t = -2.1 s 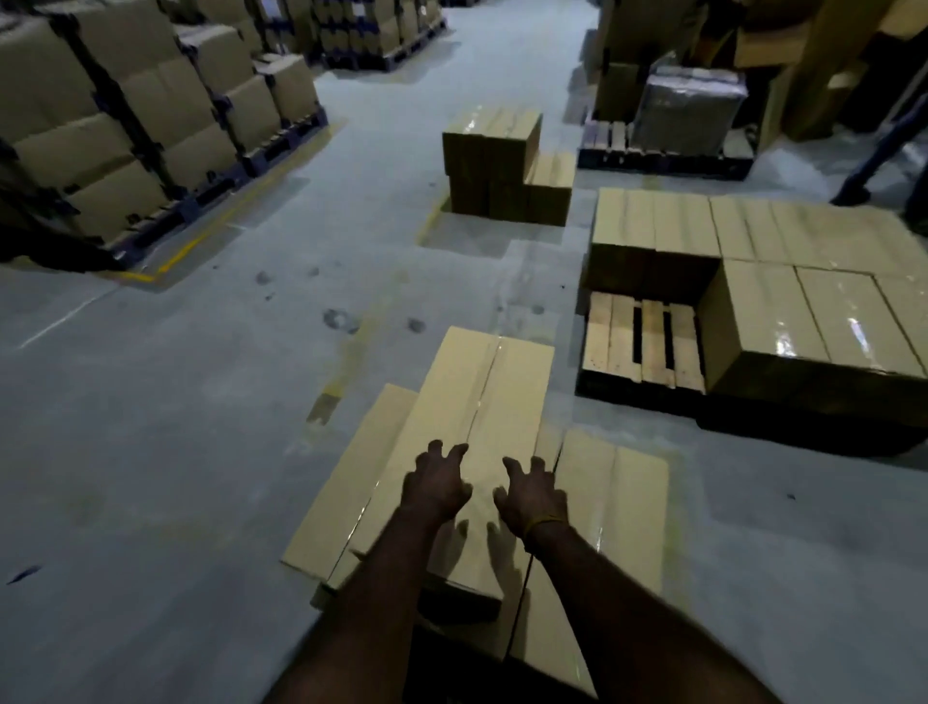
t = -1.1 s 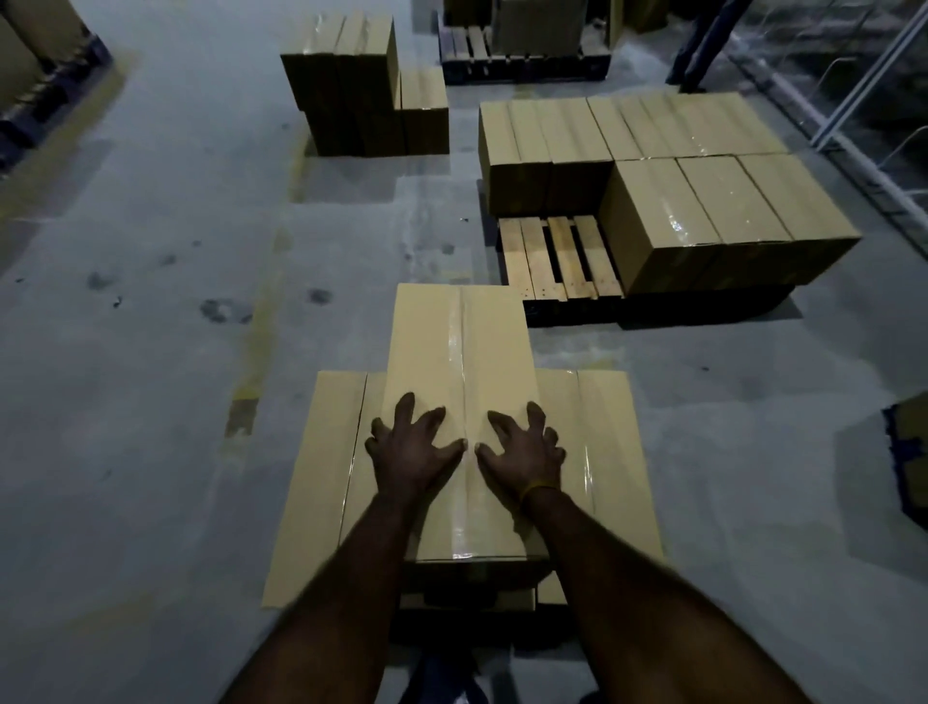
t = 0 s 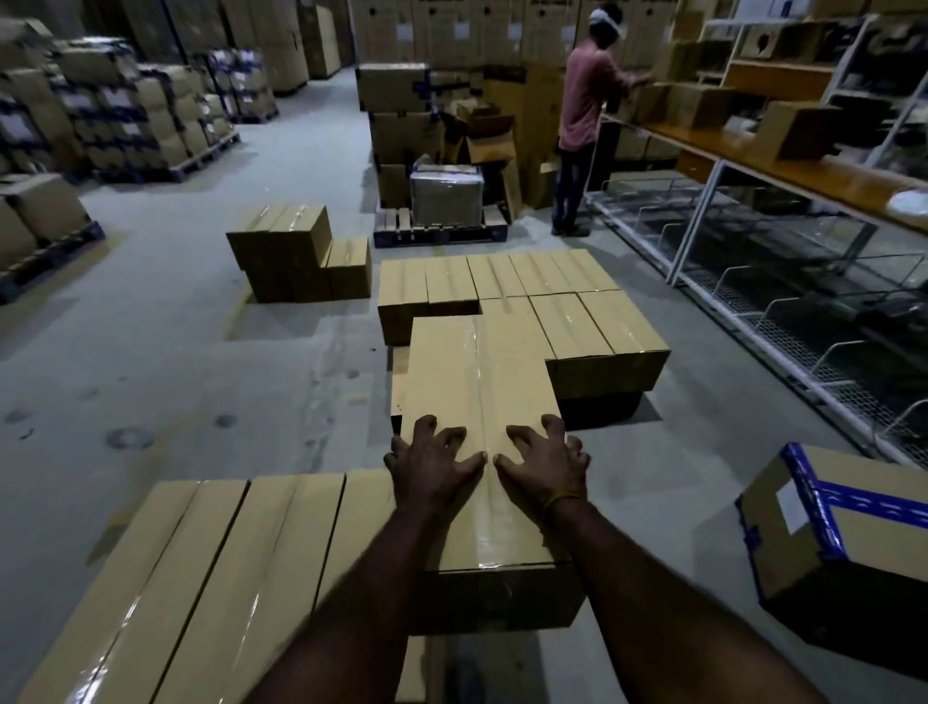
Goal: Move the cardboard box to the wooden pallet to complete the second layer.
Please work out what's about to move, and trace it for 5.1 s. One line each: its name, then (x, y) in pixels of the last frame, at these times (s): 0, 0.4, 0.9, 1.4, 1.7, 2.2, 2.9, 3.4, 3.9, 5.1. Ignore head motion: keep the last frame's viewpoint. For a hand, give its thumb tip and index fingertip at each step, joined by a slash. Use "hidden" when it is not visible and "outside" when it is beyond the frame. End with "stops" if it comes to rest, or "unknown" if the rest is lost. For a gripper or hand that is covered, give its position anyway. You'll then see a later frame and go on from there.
long taped cardboard box: (481, 450) (495, 413) (468, 346) (461, 327) (461, 337) (462, 353) (463, 360) (463, 356) (462, 346) (461, 344)
left hand: (484, 454)/(460, 428) (498, 412)/(474, 392) (470, 339)/(451, 328) (463, 316)/(449, 311) (462, 330)/(451, 324) (462, 350)/(453, 346) (463, 368)/(455, 356) (452, 392)/(458, 373) (446, 380)/(453, 363) (461, 349)/(463, 334)
right hand: (497, 454)/(514, 426) (507, 412)/(520, 390) (476, 340)/(487, 328) (468, 318)/(474, 311) (467, 329)/(472, 322) (468, 350)/(473, 342) (472, 365)/(475, 354) (486, 388)/(475, 371) (487, 365)/(480, 357) (472, 345)/(473, 339)

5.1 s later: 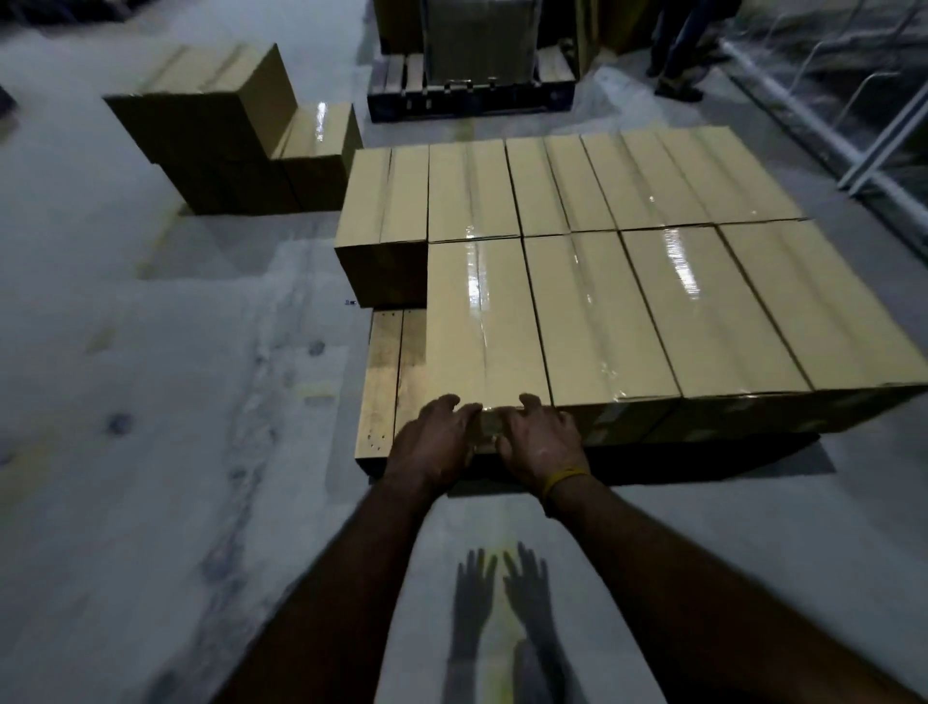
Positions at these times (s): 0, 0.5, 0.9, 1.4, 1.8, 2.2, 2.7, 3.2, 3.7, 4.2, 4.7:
left hand: (468, 450)/(476, 398) outside unknown
right hand: (499, 434)/(502, 405) outside unknown

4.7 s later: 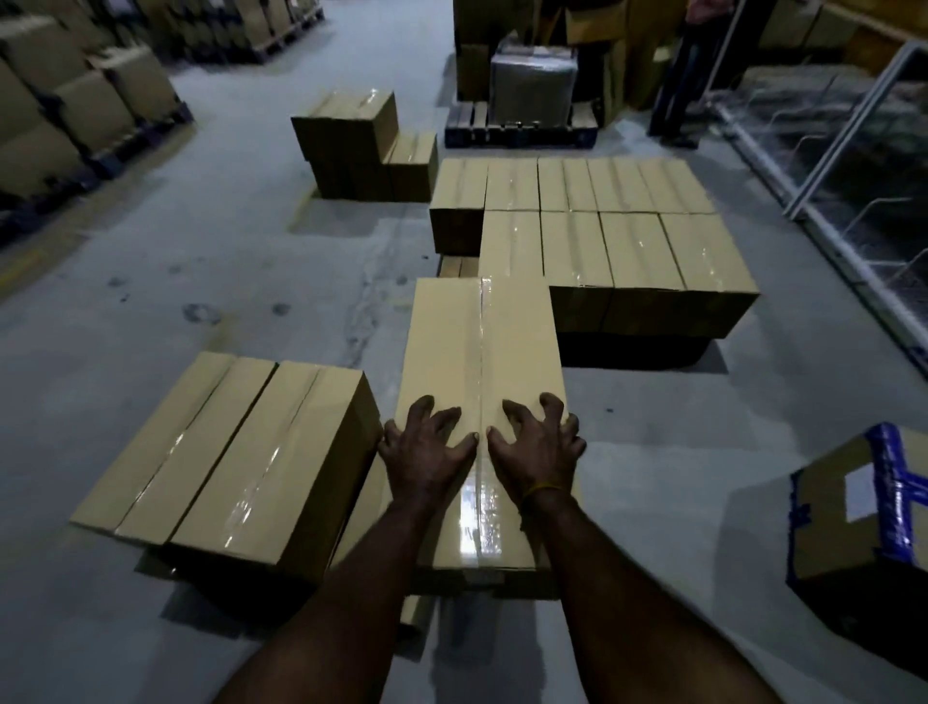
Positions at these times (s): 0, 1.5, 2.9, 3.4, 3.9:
long taped cardboard box: (481, 428) (457, 269) (447, 274) stops
left hand: (477, 437)/(457, 410) (442, 246)/(425, 234) (440, 264)/(434, 261) (444, 280)/(437, 268) (432, 309)/(434, 291)
right hand: (492, 431)/(511, 406) (452, 248)/(469, 234) (447, 265)/(455, 259) (448, 283)/(452, 269) (455, 307)/(452, 291)

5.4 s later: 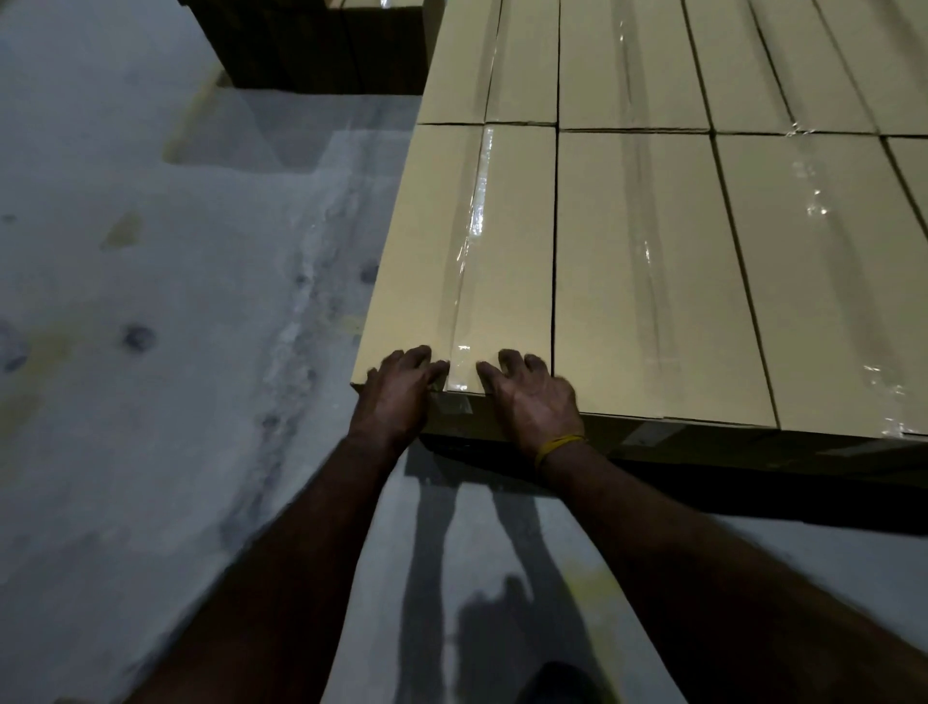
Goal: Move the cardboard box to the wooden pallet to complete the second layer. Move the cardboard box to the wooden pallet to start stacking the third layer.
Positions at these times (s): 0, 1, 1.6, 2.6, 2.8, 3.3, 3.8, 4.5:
long taped cardboard box: (470, 258) (468, 282) stops
left hand: (417, 401)/(439, 363) outside unknown
right hand: (511, 410)/(488, 357) outside unknown

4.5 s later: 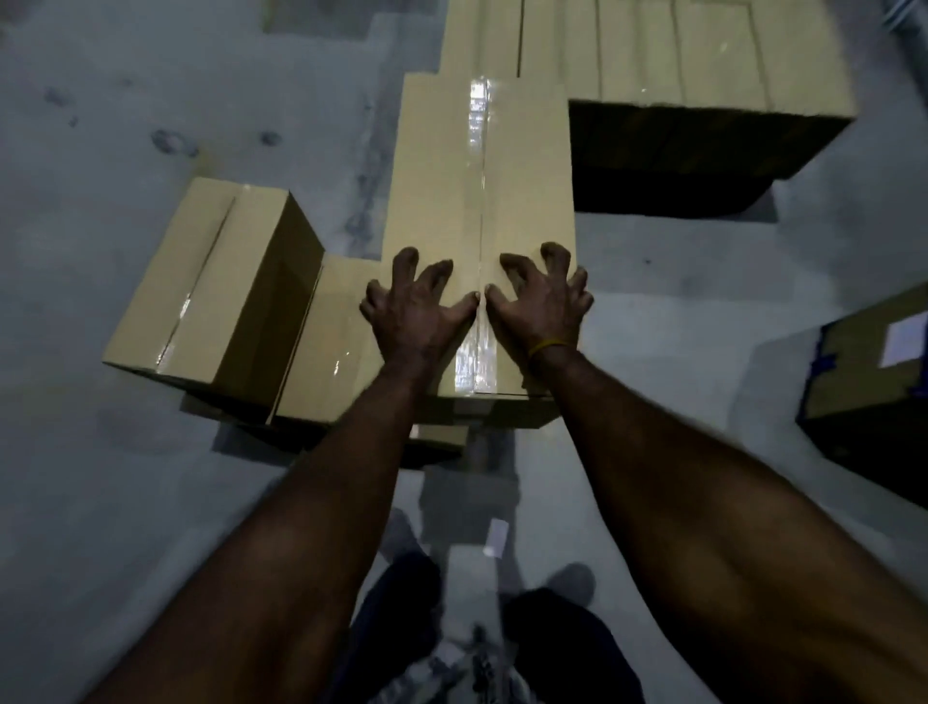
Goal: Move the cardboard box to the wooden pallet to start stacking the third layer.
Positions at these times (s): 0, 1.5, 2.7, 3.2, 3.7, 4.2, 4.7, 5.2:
long taped cardboard box: (478, 240) (868, 41) outside outside outside outside outside outside
left hand: (477, 297)/(445, 265) outside outside outside outside outside (893, 3)/outside (871, 32)/(876, 14)
right hand: (490, 288)/(507, 259) outside outside outside outside outside (914, 2)/outside outside

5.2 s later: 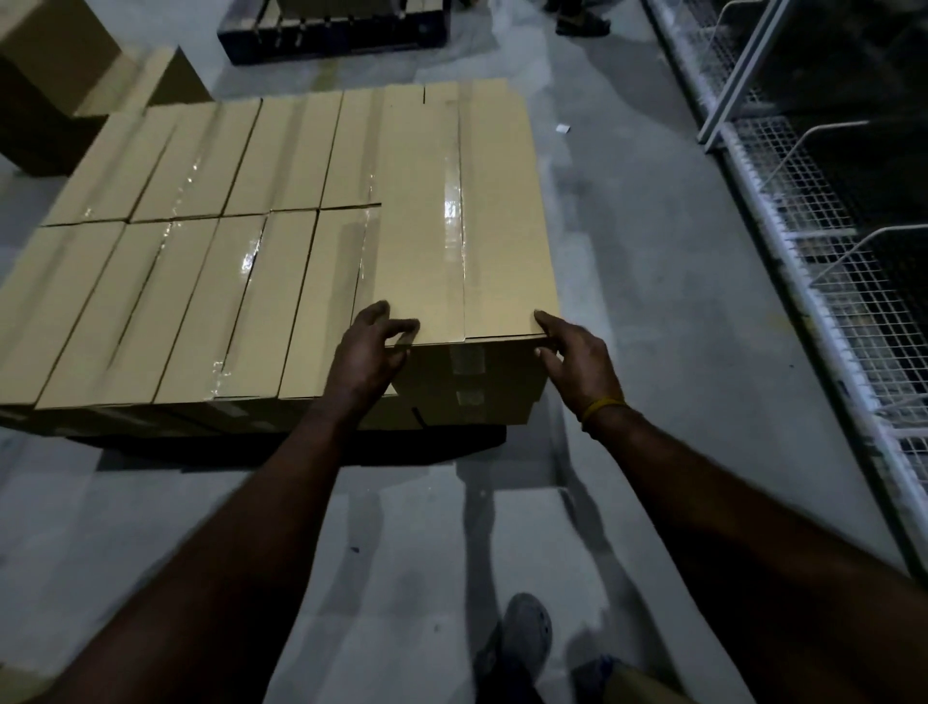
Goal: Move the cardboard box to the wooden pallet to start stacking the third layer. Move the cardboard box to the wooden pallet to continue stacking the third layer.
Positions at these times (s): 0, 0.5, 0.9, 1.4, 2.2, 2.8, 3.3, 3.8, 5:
left hand: (404, 353)/(411, 318) (406, 329)/(414, 302) (399, 331)/(405, 304) (399, 329)/(407, 306) (335, 489)/(336, 427) outside unknown
right hand: (540, 356)/(539, 317) (551, 322)/(547, 297) (541, 323)/(541, 298) (542, 323)/(542, 299) (385, 469)/(400, 426) outside unknown

